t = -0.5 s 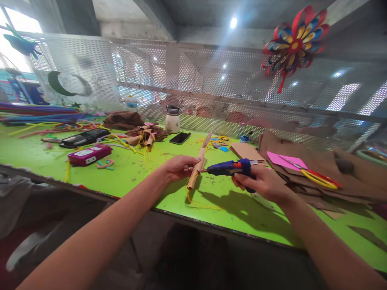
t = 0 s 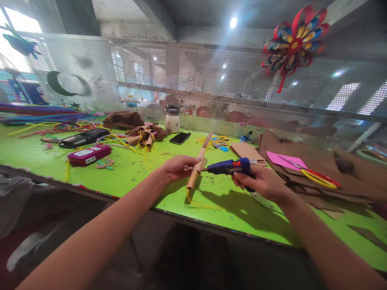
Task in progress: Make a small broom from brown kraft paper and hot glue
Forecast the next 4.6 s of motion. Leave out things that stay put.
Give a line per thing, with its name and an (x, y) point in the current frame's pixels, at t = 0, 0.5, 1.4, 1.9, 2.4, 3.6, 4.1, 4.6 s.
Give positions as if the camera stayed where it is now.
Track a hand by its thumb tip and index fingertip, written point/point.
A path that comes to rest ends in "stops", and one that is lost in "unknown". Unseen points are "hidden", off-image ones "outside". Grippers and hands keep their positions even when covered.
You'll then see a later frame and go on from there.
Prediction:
small brown kraft paper broom: (198, 164) (199, 164) (199, 159) (198, 147) (191, 137) (192, 142) stops
blue hot glue gun: (232, 168) (233, 166) (240, 160) (232, 169) (241, 173) stops
left hand: (199, 162)/(202, 163) (200, 162)/(202, 162) (200, 159)/(202, 158) (202, 154)/(202, 153) (198, 150)/(199, 146) (201, 153)/(198, 147) stops
right hand: (234, 176)/(238, 185) (234, 177)/(238, 185) (235, 167)/(236, 165) (229, 168)/(226, 165) (194, 159)/(201, 156) (200, 158)/(206, 160) (200, 161)/(204, 162) (199, 161)/(202, 164)

